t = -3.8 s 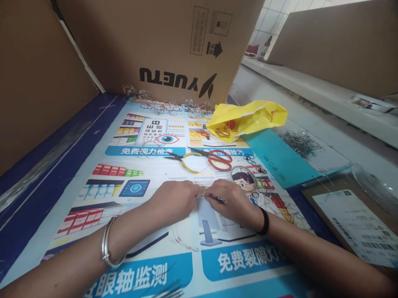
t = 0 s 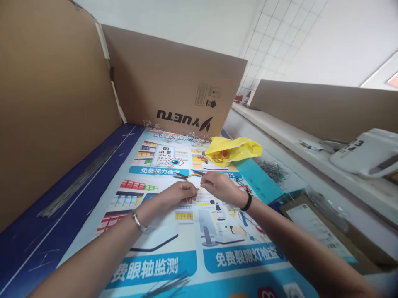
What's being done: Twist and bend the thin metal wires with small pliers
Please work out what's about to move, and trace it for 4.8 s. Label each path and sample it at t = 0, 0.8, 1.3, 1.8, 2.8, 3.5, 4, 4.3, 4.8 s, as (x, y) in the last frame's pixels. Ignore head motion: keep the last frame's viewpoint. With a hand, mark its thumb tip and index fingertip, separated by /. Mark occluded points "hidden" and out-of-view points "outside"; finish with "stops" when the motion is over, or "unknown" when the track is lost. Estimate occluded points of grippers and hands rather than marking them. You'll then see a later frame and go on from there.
thin curved metal wire: (197, 190) (188, 177) (183, 185) (183, 182) (183, 183) (180, 178) (175, 177) (173, 177) (176, 179)
left hand: (199, 191)/(196, 197) (189, 179)/(186, 184) (186, 179)/(182, 184) (187, 178)/(182, 184) (186, 178)/(181, 184) (183, 174)/(179, 179) (176, 172)/(173, 176) (175, 174)/(173, 178) (177, 175)/(176, 179)
right hand: (205, 184)/(204, 187) (193, 174)/(193, 175) (241, 174)/(241, 178) (265, 266)/(257, 263) (244, 211)/(242, 213) (231, 212)/(227, 211) (228, 202)/(225, 202) (215, 180)/(212, 179) (202, 179)/(200, 175)

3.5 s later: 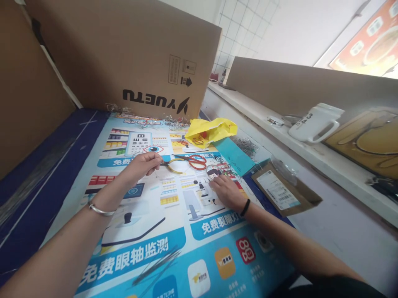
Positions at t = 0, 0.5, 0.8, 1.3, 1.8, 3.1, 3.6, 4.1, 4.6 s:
left hand: (163, 160)/(160, 166) (155, 159)/(153, 164) (154, 162)/(153, 166) (157, 163)/(156, 167) (159, 163)/(160, 166) (154, 165)/(158, 165) (154, 166)/(158, 167) (157, 164)/(160, 164) (160, 161)/(160, 159)
right hand: (213, 188)/(210, 188) (210, 180)/(207, 181) (197, 162)/(194, 161) (184, 163)/(181, 159) (175, 171)/(174, 165) (169, 171)/(169, 169) (169, 173)/(169, 171) (170, 169)/(174, 167) (172, 163)/(175, 162)

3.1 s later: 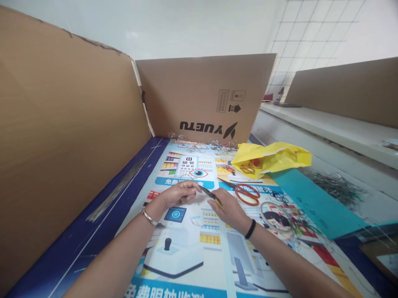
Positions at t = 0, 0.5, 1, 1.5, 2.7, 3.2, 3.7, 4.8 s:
small yellow-handled pliers: (215, 198) (216, 200) (217, 195) (217, 189) (218, 197) stops
left hand: (196, 191)/(200, 192) (196, 193)/(201, 194) (199, 191)/(202, 191) (203, 188)/(203, 186) (203, 189)/(208, 188) (201, 188)/(206, 189) (201, 190)/(202, 193) (199, 188)/(198, 186)
right hand: (211, 201)/(211, 198) (211, 203)/(211, 200) (212, 198)/(217, 196) (215, 192)/(219, 191) (220, 196)/(217, 205) (215, 197)/(219, 204) (214, 199)/(215, 200) (216, 190)/(215, 189)

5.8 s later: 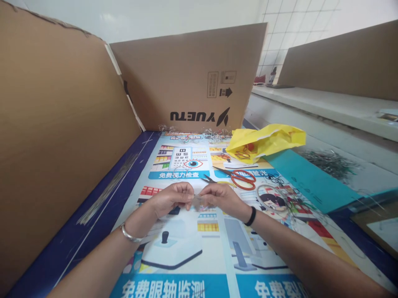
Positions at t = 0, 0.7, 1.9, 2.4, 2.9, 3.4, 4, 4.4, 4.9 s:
thin curved metal wire: (197, 199) (198, 200) (201, 196) (200, 196) (199, 194) (193, 190) (191, 186) (191, 192) (192, 193)
left hand: (194, 198)/(191, 198) (197, 197)/(193, 196) (200, 192)/(196, 194) (198, 192)/(195, 192) (197, 193)/(198, 195) (190, 183)/(188, 188) stops
right hand: (202, 197)/(201, 198) (203, 197)/(200, 199) (206, 193)/(204, 194) (207, 193)/(204, 194) (203, 196)/(201, 194) (208, 191)/(211, 181) (211, 190)/(210, 184) (208, 193)/(206, 188) (208, 191)/(207, 186)

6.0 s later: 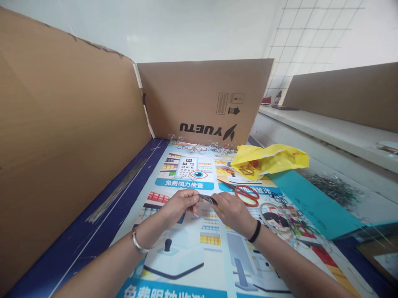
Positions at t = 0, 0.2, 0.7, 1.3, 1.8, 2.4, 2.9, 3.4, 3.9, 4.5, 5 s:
thin curved metal wire: (199, 204) (199, 204) (199, 208) (203, 214) (204, 211) (205, 207) (203, 205) (198, 198) (199, 202) stops
left hand: (201, 197)/(201, 202) (200, 195)/(199, 200) (201, 200)/(198, 205) (200, 211)/(200, 214) (204, 204)/(201, 209) (203, 199)/(202, 204) (203, 198)/(201, 204) (194, 193)/(195, 197) (192, 196)/(194, 201) (195, 201)/(196, 207) (195, 202)/(195, 209)
right hand: (214, 205)/(211, 199) (213, 205)/(211, 199) (213, 207)/(210, 202) (215, 209)/(213, 208) (215, 207)/(214, 206) (214, 204)/(213, 203) (214, 205)/(213, 203) (214, 201)/(215, 198) (220, 197)/(217, 197) (220, 199)/(217, 200) (220, 201)/(218, 203)

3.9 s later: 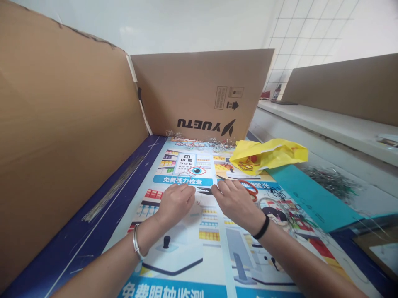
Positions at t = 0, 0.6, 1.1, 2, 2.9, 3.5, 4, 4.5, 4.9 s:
left hand: (190, 193)/(192, 197) (193, 197)/(195, 203) (193, 198)/(194, 205) (191, 197)/(191, 203) (192, 197)/(191, 204) (189, 186)/(189, 191) (197, 192)/(194, 196) stops
right hand: (219, 192)/(216, 193) (218, 195)/(216, 196) (219, 196)/(217, 199) (216, 197)/(214, 198) (217, 199)/(214, 198) (212, 195)/(213, 191) (210, 198)/(210, 196) stops

